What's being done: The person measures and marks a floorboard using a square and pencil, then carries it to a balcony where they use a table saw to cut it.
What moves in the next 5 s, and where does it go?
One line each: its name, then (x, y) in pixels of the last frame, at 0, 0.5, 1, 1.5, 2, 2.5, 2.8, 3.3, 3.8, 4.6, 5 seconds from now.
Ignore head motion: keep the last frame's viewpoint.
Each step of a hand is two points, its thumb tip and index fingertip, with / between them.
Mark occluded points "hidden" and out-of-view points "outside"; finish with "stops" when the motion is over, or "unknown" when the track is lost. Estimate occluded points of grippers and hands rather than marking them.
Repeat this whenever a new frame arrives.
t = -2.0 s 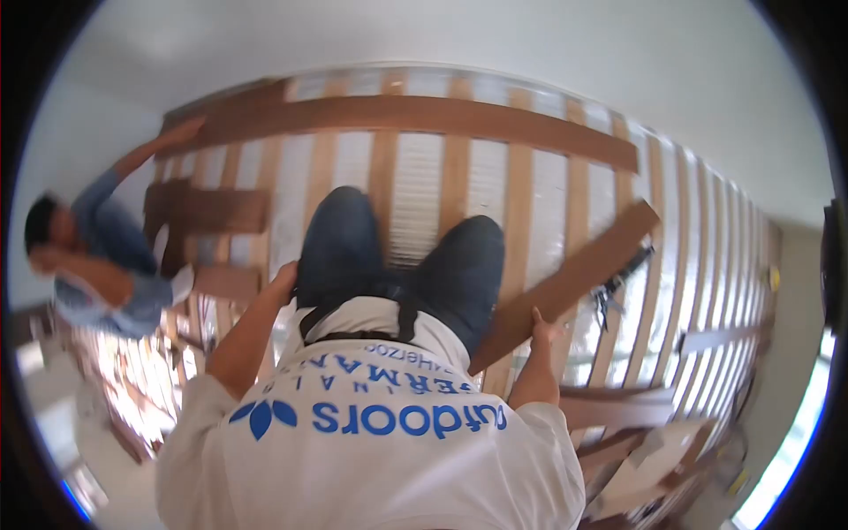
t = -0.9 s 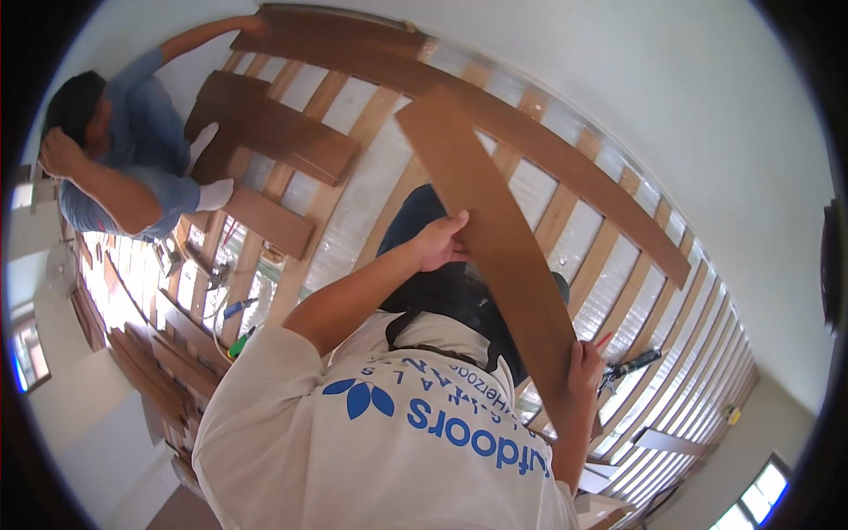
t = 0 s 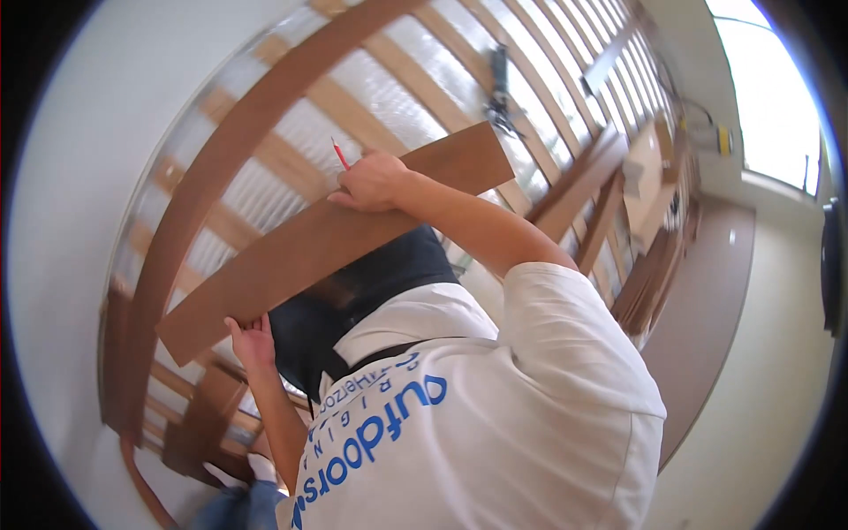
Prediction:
brown wooden floorboard: (331, 235) (481, 233) (534, 184) (536, 163) stops
brown wooden floorboard: (586, 185) (586, 185) (586, 185) (592, 194) (585, 191) (556, 181) (450, 174) (252, 245) (197, 231) (211, 188) (211, 188)
red pencil: (342, 156) (534, 251) (538, 225) (553, 237) (541, 221) (521, 195) (560, 157) hidden hidden (361, 120) (394, 144)
left hand: (225, 318)/(234, 304) (306, 248)/(305, 240) (225, 300)/(217, 292) (227, 341)/(229, 339) (368, 192)/(360, 186) (525, 171)/(520, 166) (374, 243)/(380, 218) (177, 345)/(185, 343) (133, 310)/(144, 311) (177, 319)/(172, 319) (242, 324)/(241, 320)
right hand: (337, 203)/(360, 191) (514, 255)/(509, 260) (533, 205)/(524, 212) (541, 215)/(551, 228) (558, 218)/(545, 215) (538, 186)/(522, 176) (556, 145)/(542, 133) (370, 91)/(361, 92) (287, 109)/(288, 112) (336, 145)/(345, 126) (373, 160)/(376, 150)

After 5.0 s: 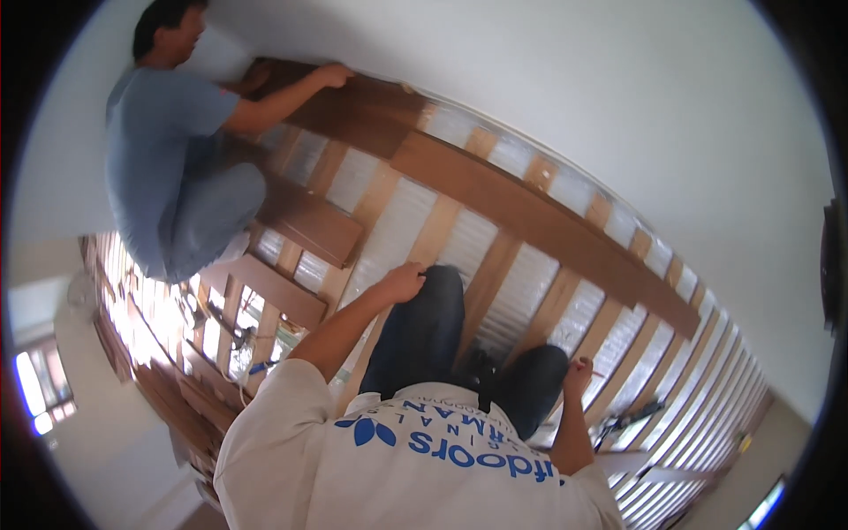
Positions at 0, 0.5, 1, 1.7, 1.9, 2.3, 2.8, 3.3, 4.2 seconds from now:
red pencil: (592, 372) hidden hidden (573, 416) (577, 393) hidden hidden hidden hidden
metal L-shaped square: (535, 436) (535, 436) (551, 430) (576, 419) (581, 385) (565, 362) (571, 350) (574, 350) (567, 348)
left hand: (426, 277)/(425, 273) (548, 524)/(570, 516) outside (252, 472)/(255, 465) (395, 188)/(397, 164) (438, 129)/(440, 116) (444, 129)/(446, 113) (450, 122)/(450, 113) (475, 233)/(483, 228)
right hand: (577, 361)/(584, 359) (520, 463)/(516, 463) (522, 425)/(523, 425) (565, 415)/(575, 415) (569, 398)/(583, 390) (558, 392)/(568, 381) (565, 385)/(571, 376) stops

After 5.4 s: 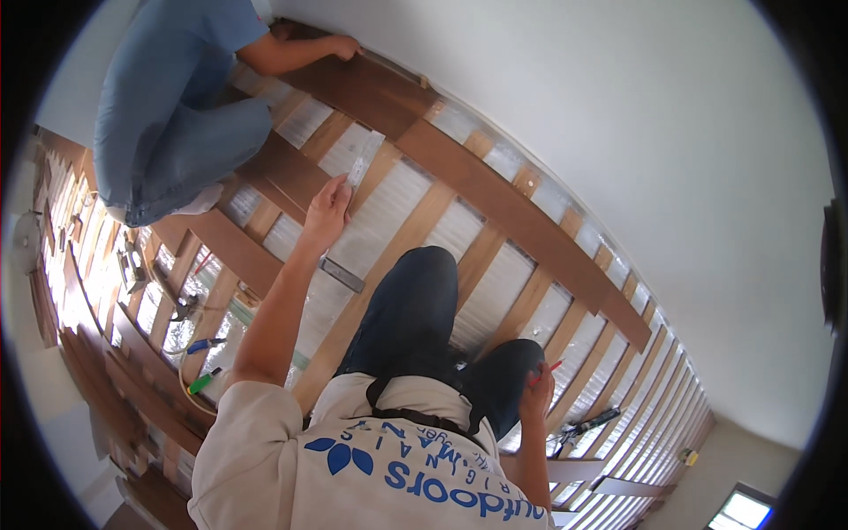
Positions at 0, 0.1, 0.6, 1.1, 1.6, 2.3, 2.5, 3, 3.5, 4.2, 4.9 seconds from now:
brown wooden floorboard: (510, 216) (510, 216) (480, 195) (477, 208) (511, 237) (497, 205) stops
red pencil: (551, 367) (556, 340) (540, 221) (558, 237) (580, 254) (459, 127) (442, 119) stops
metal L-shaped square: (352, 179) (358, 177) (384, 144) (408, 147) (413, 120) (419, 120) stops
left hand: (351, 193)/(348, 179) (357, 190)/(353, 171) (387, 152)/(382, 137) (412, 151)/(404, 139) (412, 129)/(414, 114) (413, 132)/(419, 113) (414, 133)/(420, 112) (422, 141)/(423, 121) stops
right hand: (531, 373)/(544, 360) (529, 349)/(546, 331) (522, 258)/(533, 217) (541, 270)/(551, 230) (565, 282)/(574, 246) (461, 129)/(457, 119) (445, 121)/(439, 106) stops

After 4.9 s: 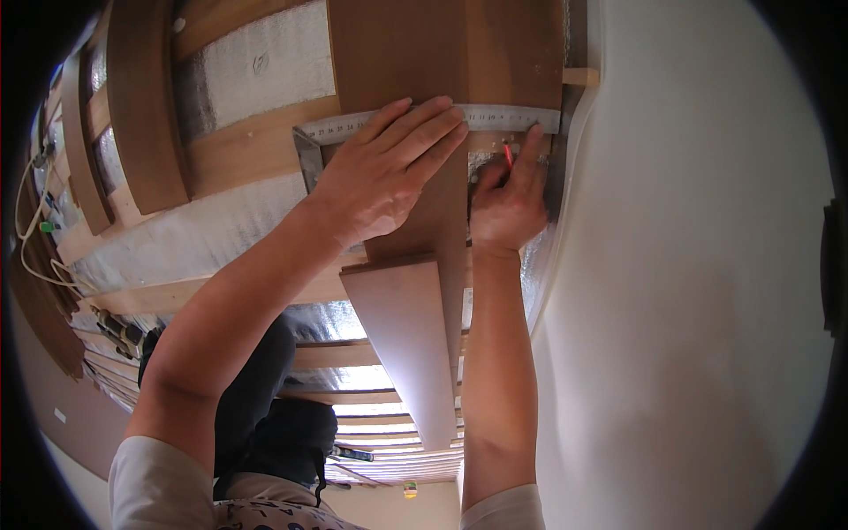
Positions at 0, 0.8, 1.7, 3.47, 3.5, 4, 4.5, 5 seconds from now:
brown wooden floorboard: (411, 344) (411, 344) (411, 344) (411, 344) (411, 344) (411, 344) (416, 335) (417, 321)
red pencil: (509, 156) (505, 153) (536, 142) (532, 146) (531, 146) (540, 141) (415, 396) (421, 389)
metal L-shaped square: (464, 117) (464, 114) (465, 115) (420, 119) (419, 118) (418, 113) (461, 102) (437, 94)
left hand: (409, 170)/(460, 127) (409, 178)/(459, 126) (416, 178)/(463, 128) (419, 170)/(465, 129) (418, 170)/(464, 129) (421, 172)/(463, 129) (416, 153)/(458, 119) (420, 99)/(433, 72)
right hand: (508, 161)/(539, 126) (507, 157)/(536, 123) (531, 124)/(506, 109) (489, 126)/(499, 119) (489, 126)/(499, 119) (496, 124)/(504, 118) (387, 381)/(442, 372) (400, 382)/(449, 376)

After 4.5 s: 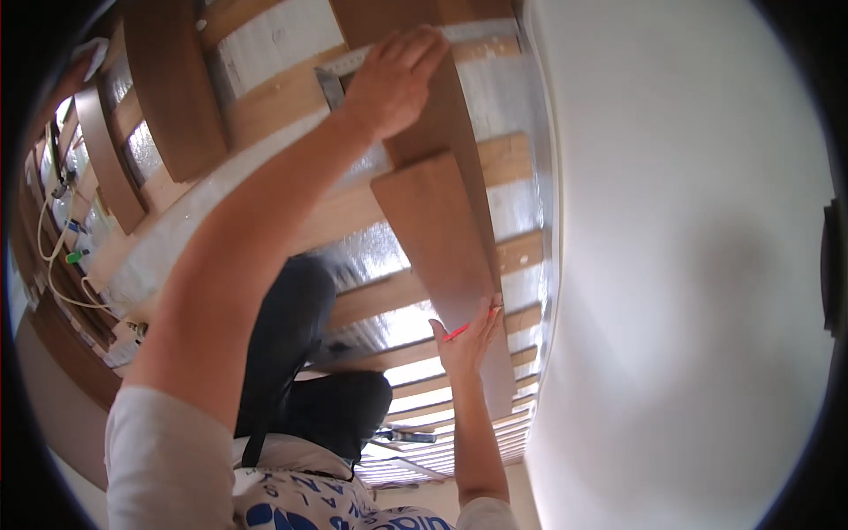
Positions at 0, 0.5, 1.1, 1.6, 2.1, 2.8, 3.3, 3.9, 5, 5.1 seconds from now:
red pencil: (465, 327) (470, 330) (497, 314) (443, 214) (445, 214) (450, 211) stops
metal L-shaped square: (444, 36) (424, 33) (387, 161) (389, 182) (387, 182) (378, 187) stops
left hand: (419, 82)/(444, 48) (412, 39)/(417, 19) (366, 160)/(368, 148) (374, 184)/(373, 176) (376, 185)/(376, 176) (415, 229)/(437, 196) stops
right hand: (435, 320)/(487, 294) (448, 329)/(496, 309) (467, 301)/(513, 276) (453, 193)/(451, 182) (454, 194)/(451, 187) (442, 195)/(448, 187) stops

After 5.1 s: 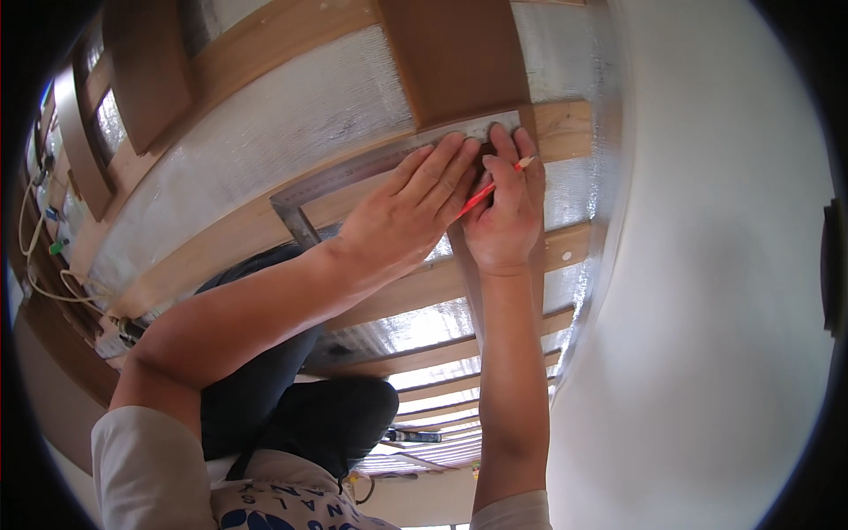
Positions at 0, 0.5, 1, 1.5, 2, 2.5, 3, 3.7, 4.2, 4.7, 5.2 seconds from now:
brown wooden floorboard: (472, 262) (472, 262) (472, 262) (472, 262) (496, 263) (517, 220) (512, 186) (562, 295) (557, 371) (542, 294) (533, 281)
red pencil: (493, 187) (555, 182) (545, 180) (557, 215) (532, 337) (552, 306) (555, 273) (560, 255) (443, 412) (425, 417) (389, 400)
metal L-shaped square: (395, 152) (398, 155) (398, 152) (387, 155) (403, 123) (447, 12) outside outside (468, 397) (438, 415) (405, 391)
left hand: (445, 208)/(473, 167) (441, 211)/(466, 170) (437, 210)/(464, 167) (434, 208)/(465, 164) (386, 159)/(400, 102) (430, 43)/(423, 18) outside (386, 12)/outside (476, 403)/(484, 386) (494, 333)/(537, 319) (496, 299)/(559, 302)
right hand: (483, 164)/(491, 156) (537, 158)/(541, 144) (528, 153)/(534, 149) (538, 197)/(541, 187) (483, 347)/(538, 324) (493, 328)/(552, 297) (494, 304)/(555, 266) (476, 276)/(543, 255) (410, 412)/(448, 411) (415, 416)/(434, 419) (384, 396)/(400, 397)

